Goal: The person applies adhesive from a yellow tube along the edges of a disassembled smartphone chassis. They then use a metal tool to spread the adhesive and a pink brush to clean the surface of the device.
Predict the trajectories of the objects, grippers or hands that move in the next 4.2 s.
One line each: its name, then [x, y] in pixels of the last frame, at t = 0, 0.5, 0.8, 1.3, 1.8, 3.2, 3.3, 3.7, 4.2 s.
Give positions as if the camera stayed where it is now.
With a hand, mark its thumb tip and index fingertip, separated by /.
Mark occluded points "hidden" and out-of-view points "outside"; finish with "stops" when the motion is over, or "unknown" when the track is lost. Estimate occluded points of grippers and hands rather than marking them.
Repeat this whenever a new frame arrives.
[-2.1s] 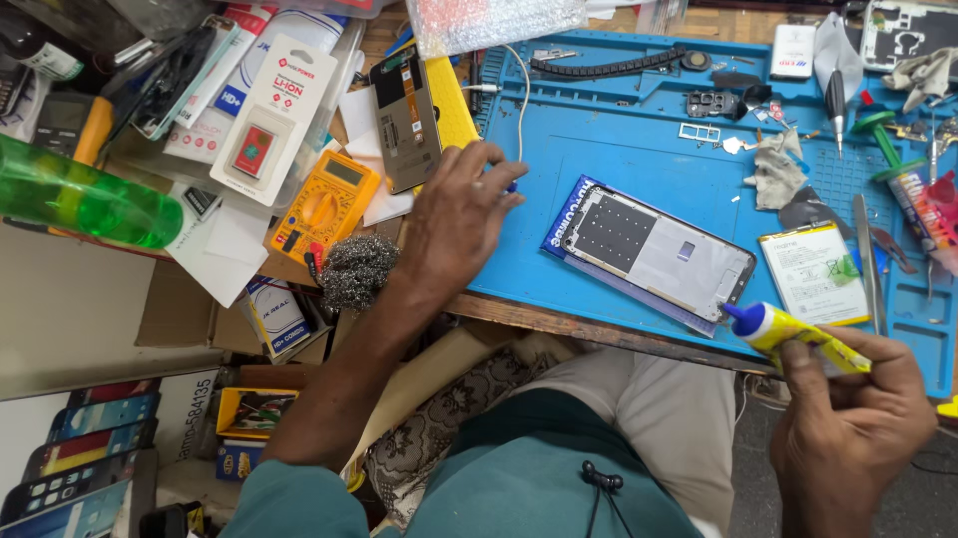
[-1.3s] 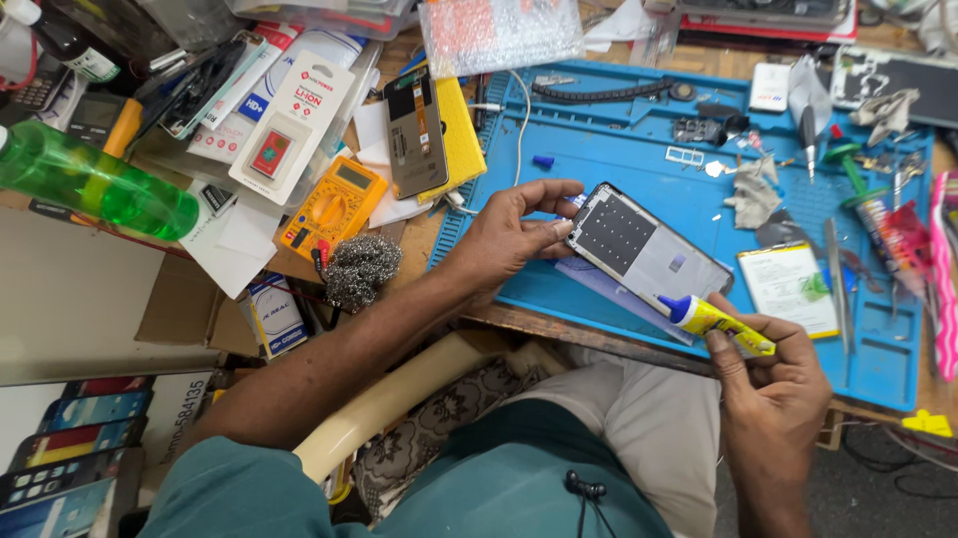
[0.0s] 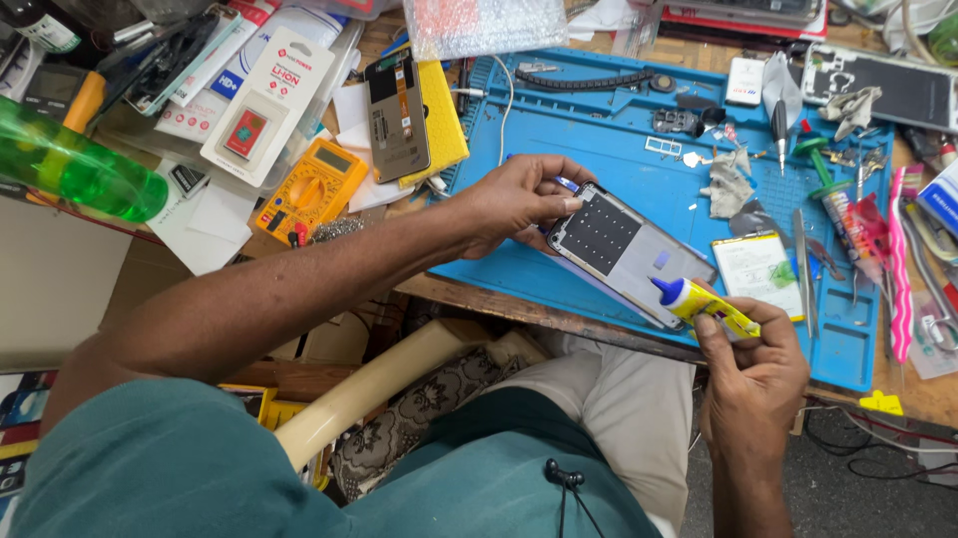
yellow adhesive tube with blue nozzle: [704, 305] [666, 255] [664, 251] [602, 220] [575, 215] stops
smartphone chassis: [632, 251] [624, 233] [615, 232] [584, 223] [579, 214] stops
left hand: [579, 204]/[592, 190] [580, 163]/[597, 162] [519, 152]/[589, 154] [482, 167]/[569, 153] [494, 168]/[565, 158] [481, 170]/[564, 159] stops
right hand: [706, 321]/[725, 306] [666, 271]/[678, 251] [667, 260]/[674, 242] [599, 231]/[609, 206] [571, 223]/[583, 204] [573, 219]/[585, 205] [571, 220]/[584, 204] [570, 224]/[582, 207] [567, 227]/[579, 210]

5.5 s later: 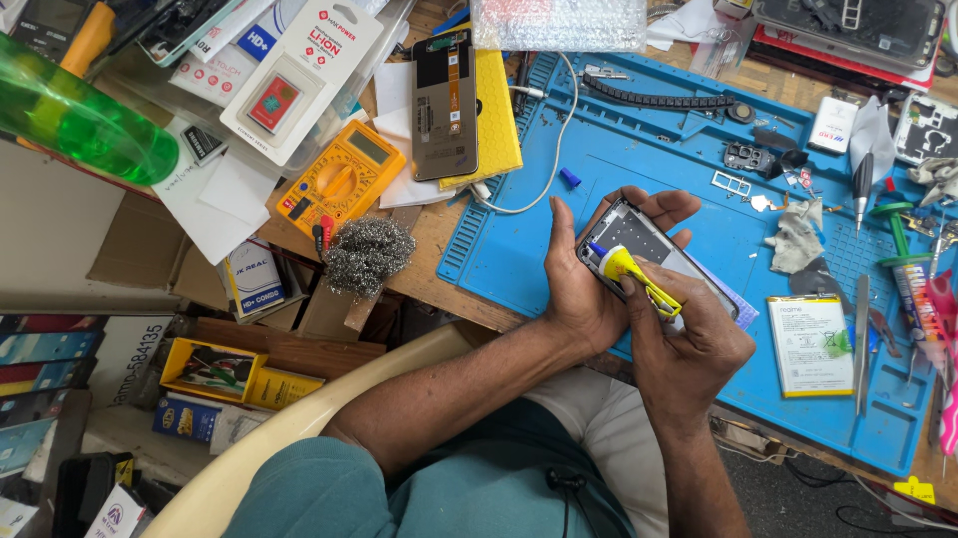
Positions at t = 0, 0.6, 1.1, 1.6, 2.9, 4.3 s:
yellow adhesive tube with blue nozzle: [635, 275] [629, 282] [629, 281] [643, 286] [653, 298] [666, 315]
smartphone chassis: [641, 263] [641, 267] [644, 272] [654, 289] stops
left hand: [546, 192]/[641, 202] [542, 195]/[642, 204] [528, 192]/[648, 209] [533, 188]/[667, 231] [533, 184]/[669, 221] [531, 182]/[661, 217]
right hand: [626, 283]/[644, 266] [621, 286]/[639, 273] [623, 285]/[637, 274] [640, 290]/[652, 274] [646, 302]/[661, 293] [660, 317]/[675, 310]

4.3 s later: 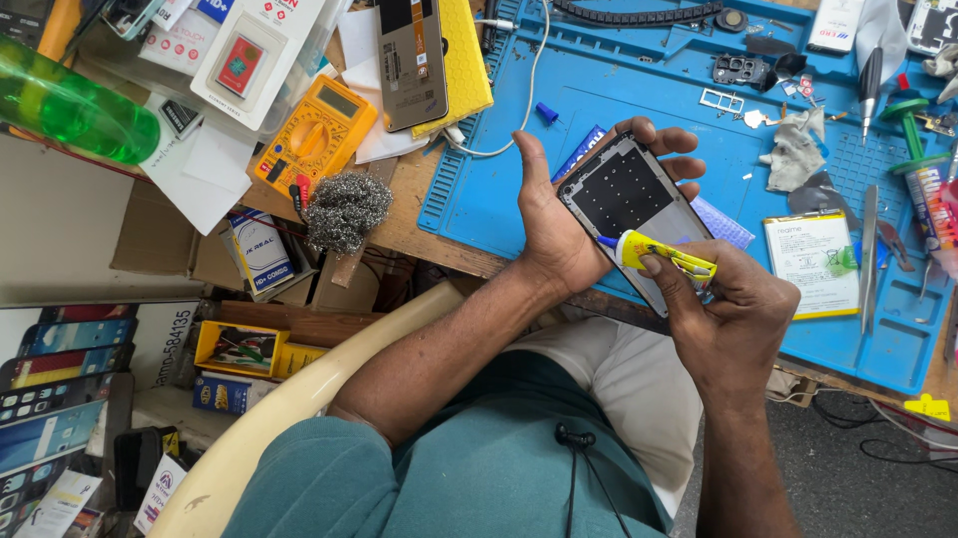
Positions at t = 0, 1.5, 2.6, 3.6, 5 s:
yellow adhesive tube with blue nozzle: [657, 254] [674, 281] [689, 304] [721, 326] [705, 304]
left hand: [504, 128]/[640, 148] [506, 130]/[640, 153] [502, 133]/[640, 148] [500, 130]/[638, 144] [491, 139]/[622, 136]
right hand: [651, 257]/[666, 249] [669, 281]/[686, 276] [682, 303]/[701, 304] [712, 318]/[722, 320] [698, 306]/[710, 290]

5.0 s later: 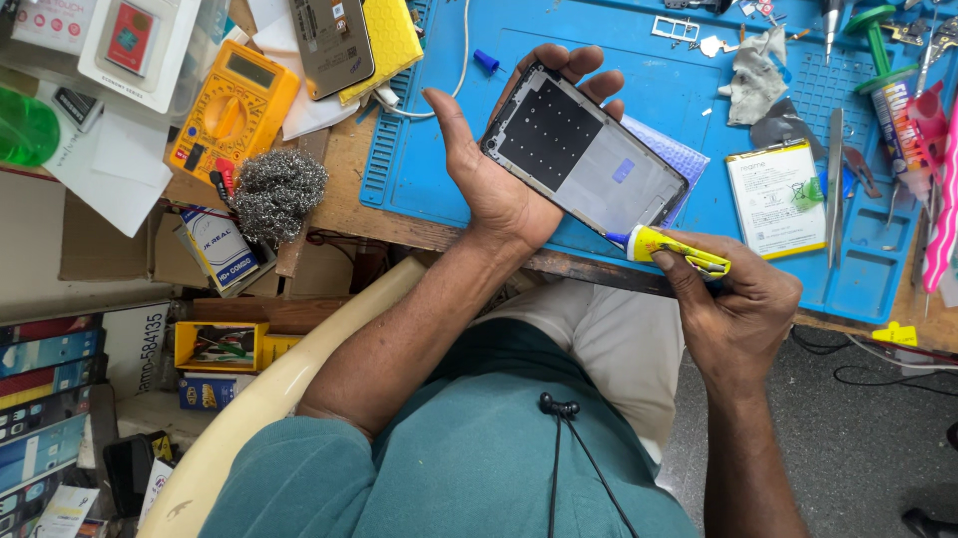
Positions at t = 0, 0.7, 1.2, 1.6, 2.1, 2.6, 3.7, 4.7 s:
yellow adhesive tube with blue nozzle: [669, 248] [672, 251] [673, 252] [673, 254] [678, 256] [682, 255] [685, 260] [747, 227]
smartphone chassis: [585, 154] [585, 156] [585, 156] [580, 156] [577, 155] [576, 151] [575, 150] [565, 159]
left hand: [417, 94]/[557, 72] [416, 92]/[555, 71] [415, 92]/[554, 72] [410, 94]/[551, 71] [408, 95]/[547, 73] [409, 92]/[544, 69] [409, 89]/[544, 67] [398, 83]/[538, 38]
right hand: [662, 251]/[673, 233] [665, 256]/[676, 234] [665, 256]/[675, 234] [666, 258]/[676, 238] [671, 260]/[684, 240] [675, 256]/[689, 241] [677, 264]/[692, 244] [731, 221]/[749, 211]

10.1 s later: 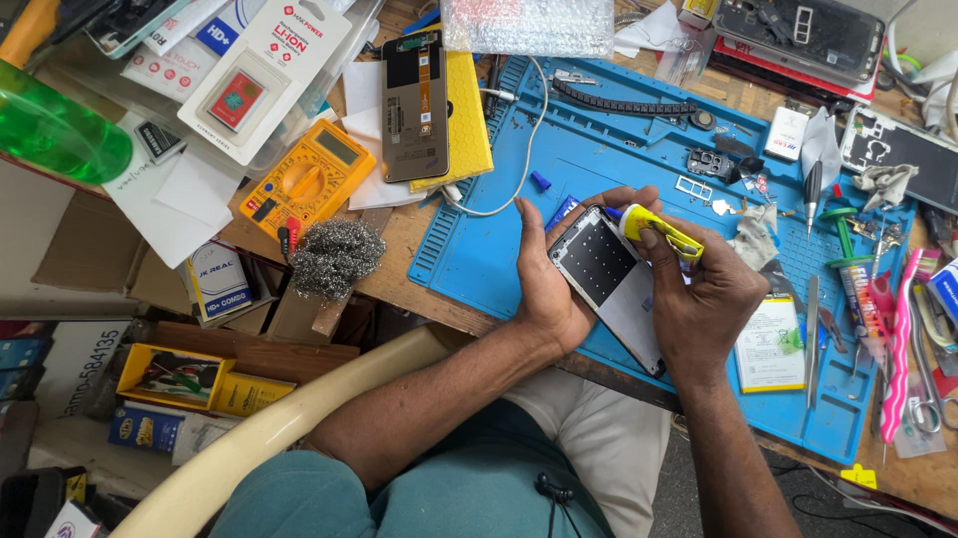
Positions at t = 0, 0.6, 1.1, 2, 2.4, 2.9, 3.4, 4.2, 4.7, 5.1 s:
yellow adhesive tube with blue nozzle: [656, 229] [655, 231] [659, 235] [660, 240] [661, 242] [656, 247] [660, 248] [669, 252] [673, 260] [676, 268]
left hand: [507, 196]/[630, 194] [509, 196]/[626, 194] [509, 194]/[625, 193] [511, 194]/[625, 192] [511, 194]/[625, 191] [512, 190]/[622, 191] [515, 189]/[625, 192] [519, 190]/[625, 195] [520, 187]/[623, 195] [524, 183]/[622, 193]
right hand: [648, 230]/[659, 214] [646, 233]/[660, 219] [651, 238]/[665, 226] [655, 241]/[664, 228] [655, 244]/[664, 230] [647, 247]/[663, 233] [651, 246]/[667, 235] [659, 249]/[673, 246] [661, 256]/[676, 253] [667, 265]/[682, 262]

